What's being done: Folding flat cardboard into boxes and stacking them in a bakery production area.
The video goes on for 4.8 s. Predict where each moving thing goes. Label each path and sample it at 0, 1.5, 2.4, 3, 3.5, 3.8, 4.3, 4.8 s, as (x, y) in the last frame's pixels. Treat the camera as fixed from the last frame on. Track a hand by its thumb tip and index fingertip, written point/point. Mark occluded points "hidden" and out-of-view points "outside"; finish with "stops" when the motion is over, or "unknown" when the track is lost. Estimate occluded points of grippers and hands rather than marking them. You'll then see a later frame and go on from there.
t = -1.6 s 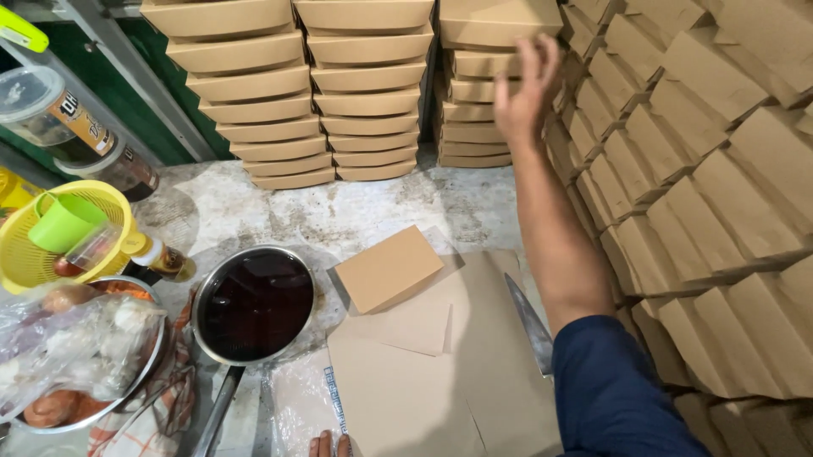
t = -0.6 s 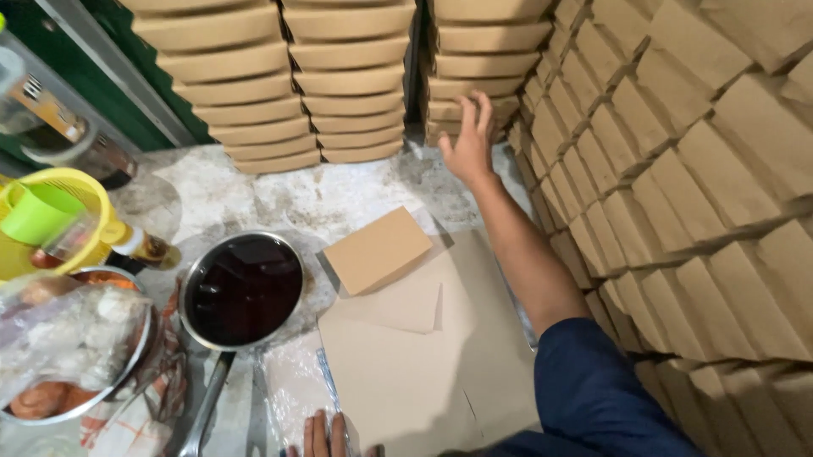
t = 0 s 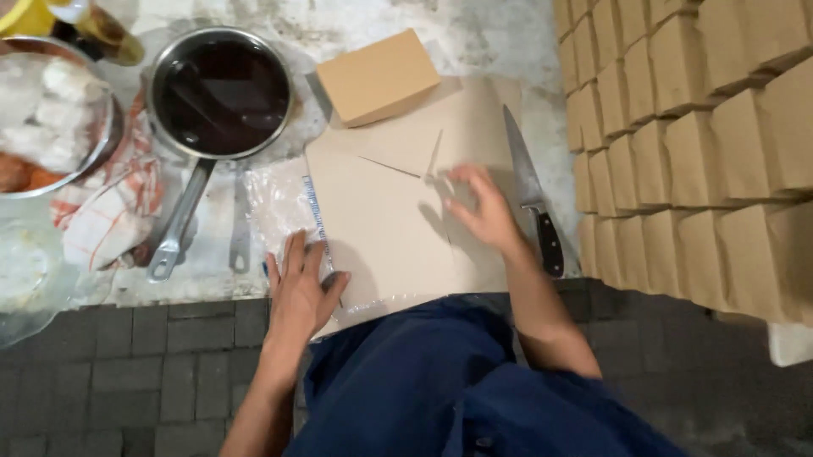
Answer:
brown cardboard takeaway box: (377, 77) (478, 168) (472, 191) (478, 169) (489, 192) (458, 198) (431, 193) (431, 199)
small glossy liner paper: (396, 143) (396, 143) (396, 143) (396, 143) (351, 155) (420, 172) (457, 228) (435, 229)
left hand: (347, 278)/(324, 243) (445, 218)/(445, 187) (378, 114)/(399, 119) (412, 173)/(406, 147) (375, 176)/(373, 176) (380, 172)/(397, 160) (441, 207)/(453, 196) (445, 260)/(442, 259)
right hand: (446, 203)/(449, 176) (485, 183)/(525, 149) (529, 254)/(545, 227) (507, 236)/(515, 176) (505, 265)/(504, 251) (475, 274)/(474, 263) (490, 276)/(513, 246) (498, 259)/(518, 233)

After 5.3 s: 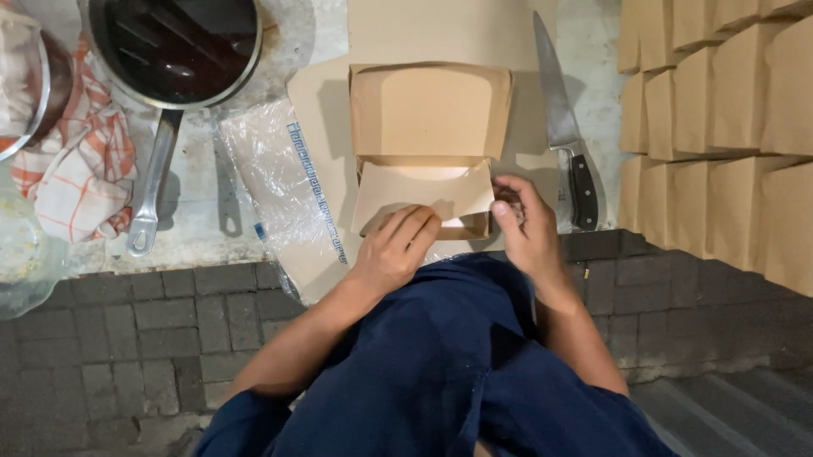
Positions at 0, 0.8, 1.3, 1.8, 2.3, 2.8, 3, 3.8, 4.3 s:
small glossy liner paper: (426, 193) (406, 203) (403, 198) (406, 194) (411, 185) (407, 191) (408, 190) (402, 184) (394, 185)
left hand: (433, 227)/(443, 218) (386, 210)/(381, 194) (407, 215)/(360, 173) (375, 204)/(366, 202) (381, 196)/(372, 198) (377, 196)/(369, 198) (379, 199)/(366, 173) (366, 215)/(363, 174) (352, 210)/(362, 173)
right hand: (499, 200)/(500, 178) (471, 203)/(492, 214) (514, 211)/(526, 220) (478, 201)/(494, 208) (472, 209)/(488, 215) (472, 211)/(486, 207) (463, 213)/(484, 180) (465, 218)/(468, 180) (465, 222)/(474, 174)

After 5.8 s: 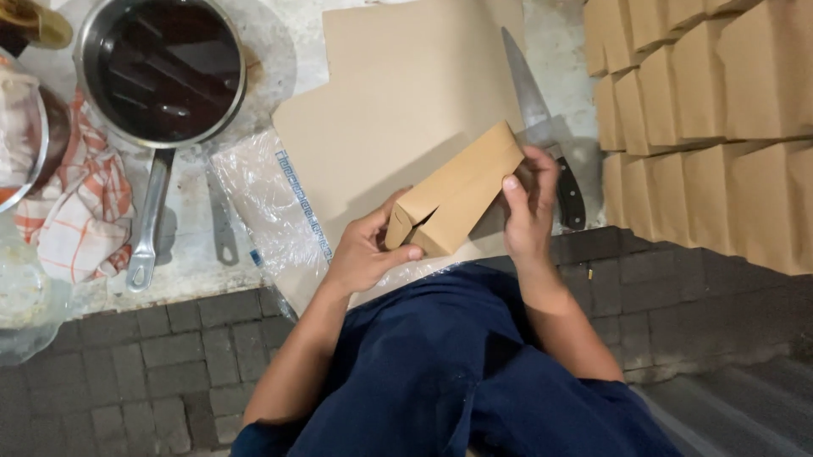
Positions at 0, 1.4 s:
left hand: (424, 254)/(409, 191) (438, 246)/(419, 198)
right hand: (512, 179)/(531, 151) (450, 234)/(448, 223)

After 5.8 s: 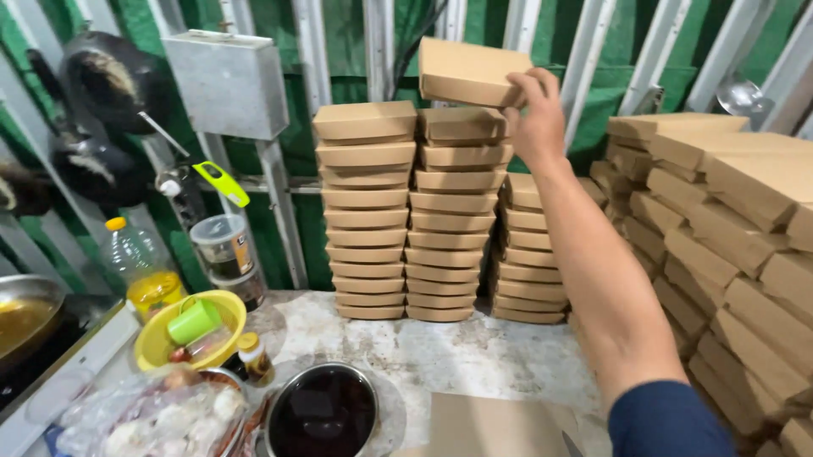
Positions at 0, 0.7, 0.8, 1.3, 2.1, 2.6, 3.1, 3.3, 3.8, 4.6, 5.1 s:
brown cardboard takeaway box: (474, 72) outside outside outside outside (552, 437) (564, 448) stops
left hand: outside/(377, 430) outside outside outside outside outside outside outside outside outside outside
right hand: (513, 111)/(511, 80) outside outside outside outside outside outside outside outside outside outside

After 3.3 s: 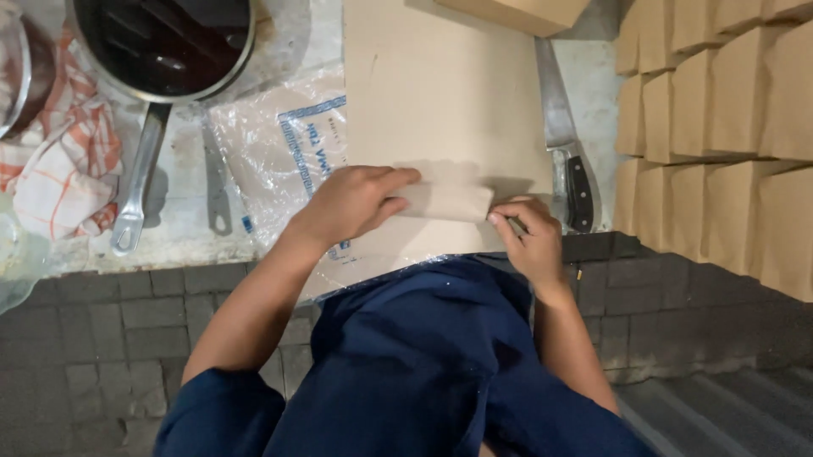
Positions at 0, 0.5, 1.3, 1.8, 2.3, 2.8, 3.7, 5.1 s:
brown paper sheet with glossy side: (432, 199) (436, 182) (430, 166) (433, 171) (432, 169) (432, 170) (431, 172) (416, 180)
left hand: (402, 202)/(418, 178) (418, 172)/(428, 159) (440, 196)/(436, 173) (440, 206)/(443, 177) (439, 200)/(442, 173) (440, 199)/(443, 173) (440, 198)/(438, 177) (366, 196)/(357, 146)
right hand: (490, 215)/(493, 212) (485, 190)/(504, 177) (484, 189)/(491, 188) (479, 189)/(499, 207) (475, 189)/(495, 195) (477, 188)/(493, 195) (474, 192)/(493, 201) (531, 215)/(555, 191)

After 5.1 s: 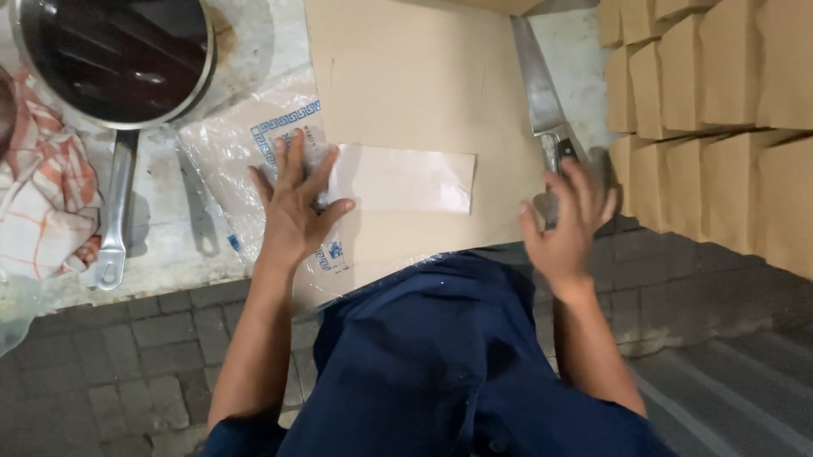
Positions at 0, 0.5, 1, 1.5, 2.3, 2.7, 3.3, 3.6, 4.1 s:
brown paper sheet with glossy side: (400, 179) (402, 176) (415, 179) (418, 163) (412, 138) (415, 137) (432, 160) stops
black-handled kitchen knife: (546, 114) (546, 114) (546, 114) (545, 133) (509, 272) (503, 268) (466, 233) (472, 233) (475, 232)
left hand: (351, 202)/(335, 152) (337, 200)/(329, 167) (389, 177)/(378, 132) (375, 171)/(368, 171) (414, 161)/(395, 105) (416, 152)/(394, 94) (466, 183)/(455, 122) (461, 190)/(448, 120) (457, 196)/(446, 123)
right hand: (523, 203)/(545, 176) (448, 252)/(441, 205) (560, 183)/(594, 143) (566, 205)/(585, 175) (543, 323)/(535, 324) (533, 317)/(520, 308) (473, 266)/(466, 263) (477, 274)/(474, 282) (474, 270)/(475, 277)

